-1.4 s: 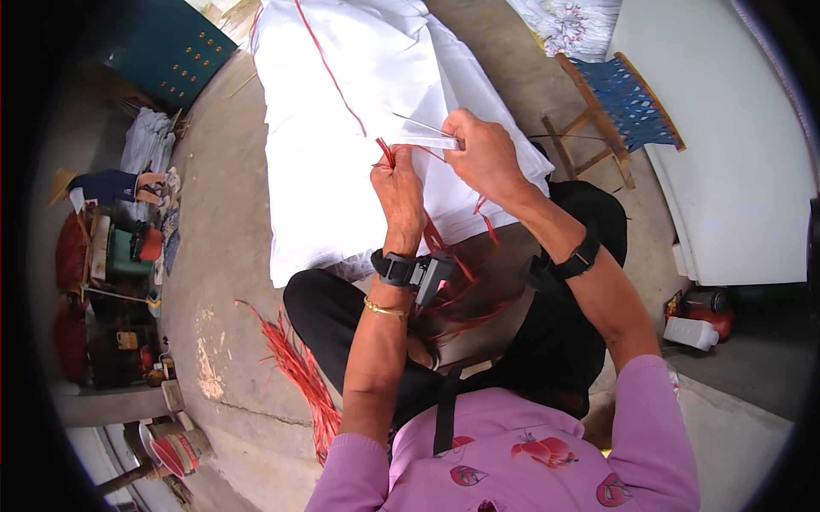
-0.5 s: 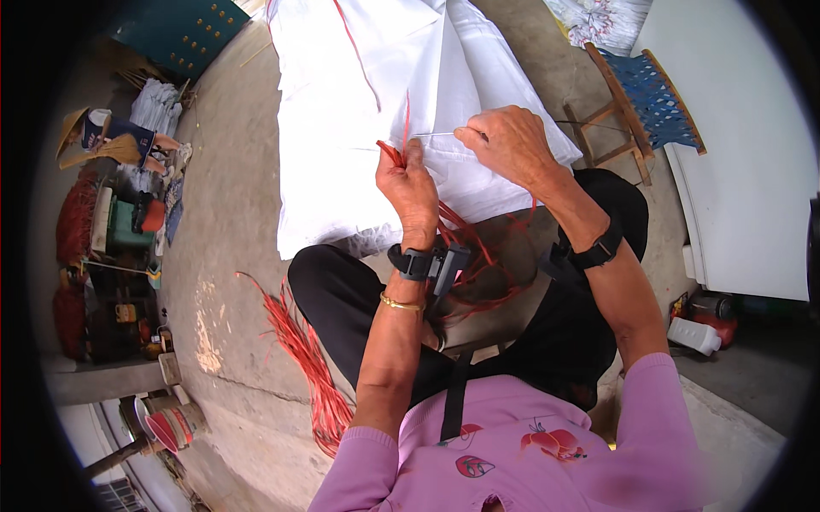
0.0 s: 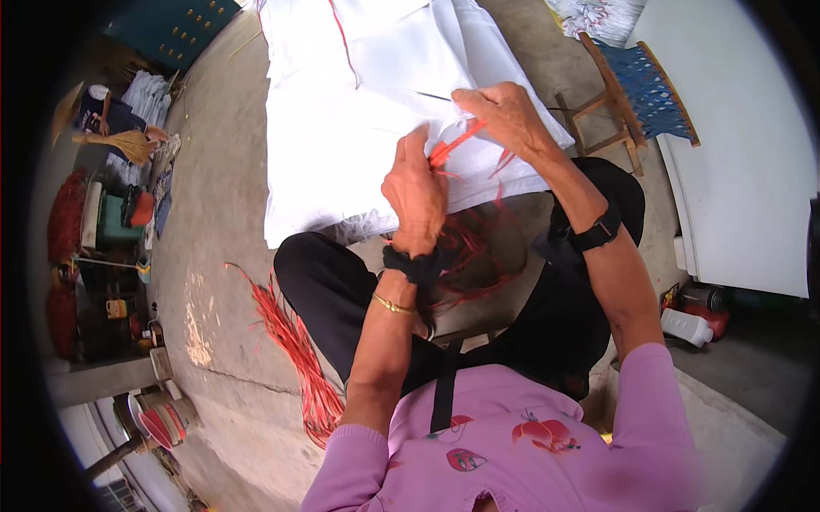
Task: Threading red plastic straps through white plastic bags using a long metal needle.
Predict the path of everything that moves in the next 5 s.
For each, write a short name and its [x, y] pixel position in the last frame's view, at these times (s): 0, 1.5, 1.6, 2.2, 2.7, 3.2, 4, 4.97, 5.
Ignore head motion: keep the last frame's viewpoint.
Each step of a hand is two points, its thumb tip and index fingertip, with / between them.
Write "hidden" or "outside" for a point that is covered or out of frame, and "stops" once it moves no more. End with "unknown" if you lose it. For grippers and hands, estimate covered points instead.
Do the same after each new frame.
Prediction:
long metal needle: [438, 97] [408, 121] [408, 122] [392, 124] [380, 126] [359, 120] hidden hidden hidden
white plastic bag: [400, 70] [378, 92] [378, 93] [369, 96] [361, 91] [350, 79] [356, 87] stops
bunch of red plastic straps: [446, 205] [419, 220] [411, 222] [405, 218] [381, 235] [407, 208] [351, 217] [373, 238] [374, 239]
single red plastic strap: [501, 173] [495, 193] [493, 193] [478, 194] [462, 189] [440, 197] [441, 189] [459, 191] [458, 190]
left hand: [433, 155]/[431, 137] [413, 171]/[406, 154] [387, 164]/[365, 149] [372, 151]/[371, 143] [339, 172]/[331, 164] [395, 167]/[386, 157] [364, 147]/[359, 135] [333, 175]/[327, 163] [329, 178]/[323, 168]
right hand: [460, 93]/[480, 122] [421, 115]/[458, 131] [421, 116]/[460, 131] [402, 139]/[448, 148] [401, 124]/[448, 138] [383, 109]/[399, 137] [376, 113]/[404, 134] [376, 134]/[413, 132] [376, 134]/[413, 131]

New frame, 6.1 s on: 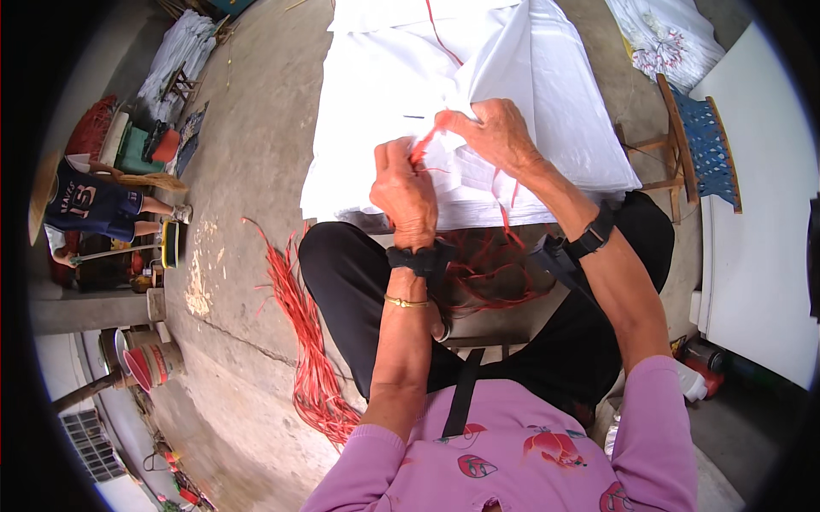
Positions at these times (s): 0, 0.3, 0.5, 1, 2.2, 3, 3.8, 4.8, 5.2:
long metal needle: [418, 116] hidden hidden hidden hidden [419, 124] hidden [424, 134] [425, 128]
white plastic bag: [443, 72] [444, 73] [446, 72] [442, 71] [433, 72] [427, 76] [439, 73] [432, 85] [447, 73]
bunch of red plastic straps: [438, 230] [429, 235] [435, 234] [431, 229] [402, 213] [413, 227] [392, 219] [423, 237] [409, 216]
single red plastic strap: [502, 209] [520, 198] [519, 202] [515, 208] [517, 196] [504, 197] [497, 199] [519, 197] [487, 204]
left hand: [412, 156]/[410, 144] [392, 156]/[390, 145] [414, 152]/[412, 139] [399, 141]/[399, 133] [430, 146]/[424, 132] [375, 164]/[370, 147] [422, 144]/[424, 122] [380, 157]/[375, 141] [456, 146]/[456, 134]
right hand: [441, 120]/[476, 130] [449, 124]/[490, 128] [443, 120]/[484, 131] [447, 122]/[479, 131] [466, 115]/[493, 132] [445, 120]/[493, 135] [452, 104]/[471, 128] [440, 132]/[487, 132] [443, 115]/[458, 129]

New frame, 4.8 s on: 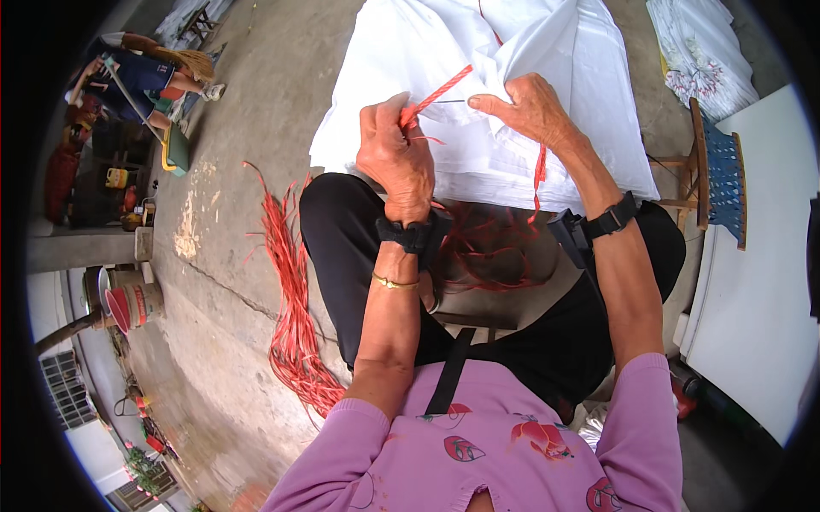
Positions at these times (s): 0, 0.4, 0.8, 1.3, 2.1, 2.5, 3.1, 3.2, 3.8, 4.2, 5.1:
long metal needle: [452, 101] [454, 95] [444, 91] [446, 94] [451, 98] [452, 93] [453, 84] [454, 85] [455, 99] [461, 105] hidden
white plastic bag: [471, 54] [488, 45] [478, 50] [470, 47] [490, 45] [492, 46] [494, 45] [495, 47] [488, 50] [488, 51] [477, 35]
bunch of red plastic straps: [436, 205] [423, 181] [441, 210] [405, 173] [428, 200] [427, 178] [456, 210] [461, 215] [456, 182] [449, 178] [451, 211]
single red plastic strap: [538, 182] [505, 183] [513, 179] [499, 176] [514, 181] [521, 190] [506, 172] [509, 172] [522, 191] [528, 191] [525, 174]
left hand: [405, 115]/[403, 98] [484, 119]/[487, 107] [420, 127]/[413, 114] [451, 112]/[442, 87] [398, 115]/[396, 104] [449, 107]/[457, 89] [456, 106]/[440, 95] [479, 124]/[460, 110] [429, 113]/[425, 101] [424, 114]/[422, 105] [472, 119]/[462, 110]
right hand: [470, 102]/[516, 111] [476, 86]/[487, 103] [465, 93]/[501, 107] [469, 86]/[484, 106] [470, 95]/[504, 114] [469, 115]/[496, 119] [468, 90]/[496, 111] [468, 90]/[500, 111] [477, 94]/[508, 107] [482, 101]/[512, 108] [481, 87]/[505, 104]

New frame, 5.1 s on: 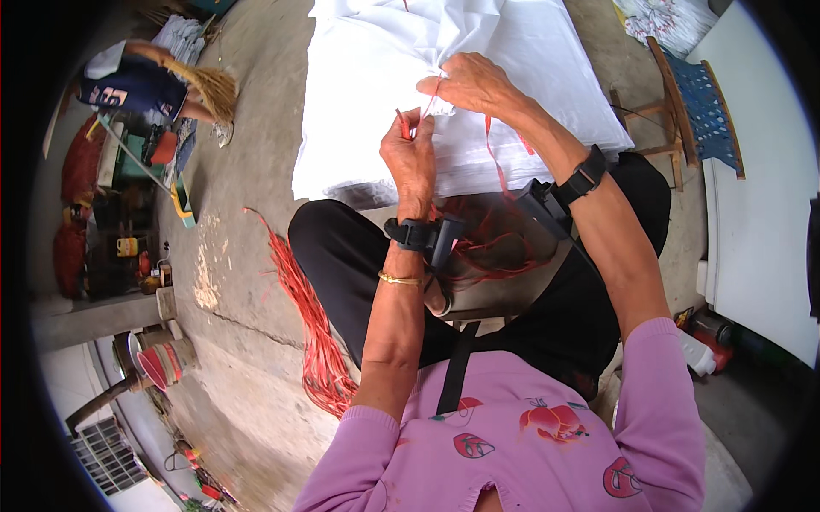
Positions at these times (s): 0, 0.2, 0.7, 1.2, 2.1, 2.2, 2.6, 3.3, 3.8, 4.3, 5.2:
white plastic bag: [413, 38] [413, 37] [409, 37] [415, 42] [407, 28] [424, 18] [420, 14] [416, 11] [429, 23] [392, 26] [403, 37]
bunch of red plastic straps: [433, 209] [426, 193] [436, 187] [436, 172] [415, 158] [432, 155] [421, 166] [443, 149] [448, 155] [425, 184] [417, 191]
single red plastic strap: [495, 156] [496, 155] [499, 154] [530, 160] [470, 133] [477, 138] [441, 110] [453, 135] [476, 34] [583, 150] [450, 130]
left hand: [431, 117]/[421, 111] [426, 116]/[427, 114] [402, 117]/[406, 112] [395, 113]/[395, 95] [397, 90]/[397, 85] [414, 89]/[413, 84] [384, 65]/[394, 80] [387, 60]/[393, 65] [427, 92]/[431, 94] [402, 114]/[402, 108] [390, 125]/[395, 123]
right hand: [429, 86]/[458, 94] [433, 78]/[456, 85] [432, 73]/[459, 82] [446, 90]/[477, 87] [438, 106]/[433, 108] [441, 110]/[436, 114] [460, 117]/[471, 116] [416, 65]/[419, 73] [485, 62]/[483, 74] [769, 228]/[762, 232] outside

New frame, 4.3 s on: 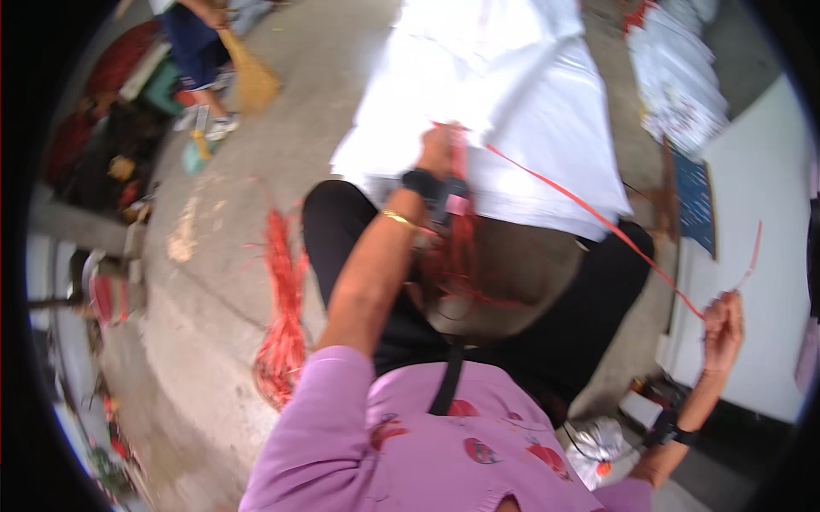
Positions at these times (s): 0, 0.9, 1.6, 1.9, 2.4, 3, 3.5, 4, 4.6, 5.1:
long metal needle: hidden hidden [552, 134] [536, 141] [529, 149] [527, 150] hidden hidden [532, 152] [529, 153]
white plastic bag: [480, 67] [494, 80] [501, 82] stops
bunch of red plastic straps: [459, 205] [458, 204] [471, 225] [468, 227] [475, 233] [475, 236] [462, 194] [463, 184] [468, 183] [473, 184]
single red plastic strap: [596, 215] [515, 162] stops
left hand: [462, 139]/[464, 135] [458, 142]/[461, 143] [472, 169]/[477, 171] [470, 171]/[477, 172] [483, 173]/[489, 176] [483, 174]/[488, 177] [482, 186]/[488, 187] [480, 178]/[486, 179] [487, 177]/[492, 180] [491, 178]/[495, 181]
right hand: [735, 298]/[729, 300] [632, 37]/[641, 45] [561, 139]/[572, 150] [546, 144]/[558, 157] [541, 151]/[553, 162] [538, 153]/[551, 165] [536, 161]/[549, 171] [540, 151]/[553, 163] stops

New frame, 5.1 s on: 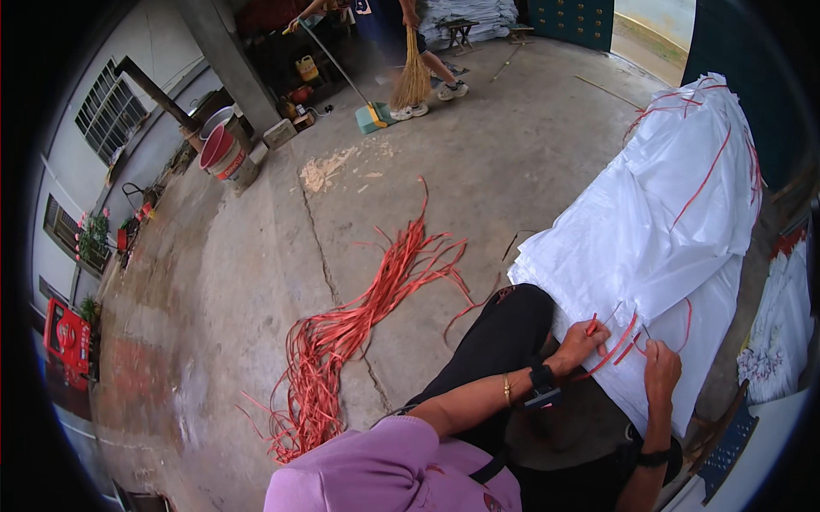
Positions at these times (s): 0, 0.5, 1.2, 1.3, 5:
long metal needle: [646, 332] [651, 333] [679, 327] [677, 325] hidden
bunch of red plastic straps: [591, 329] [589, 327] [558, 346] [560, 345] [569, 365]
left hand: [606, 334]/[608, 337] [604, 332]/[605, 336] [603, 291]/[600, 294] [609, 293]/[605, 297] [583, 378]/[581, 384]
right hand: [653, 341]/[653, 354] [658, 339]/[658, 355] [676, 338]/[674, 354] [672, 337]/[669, 352] [634, 357]/[622, 367]

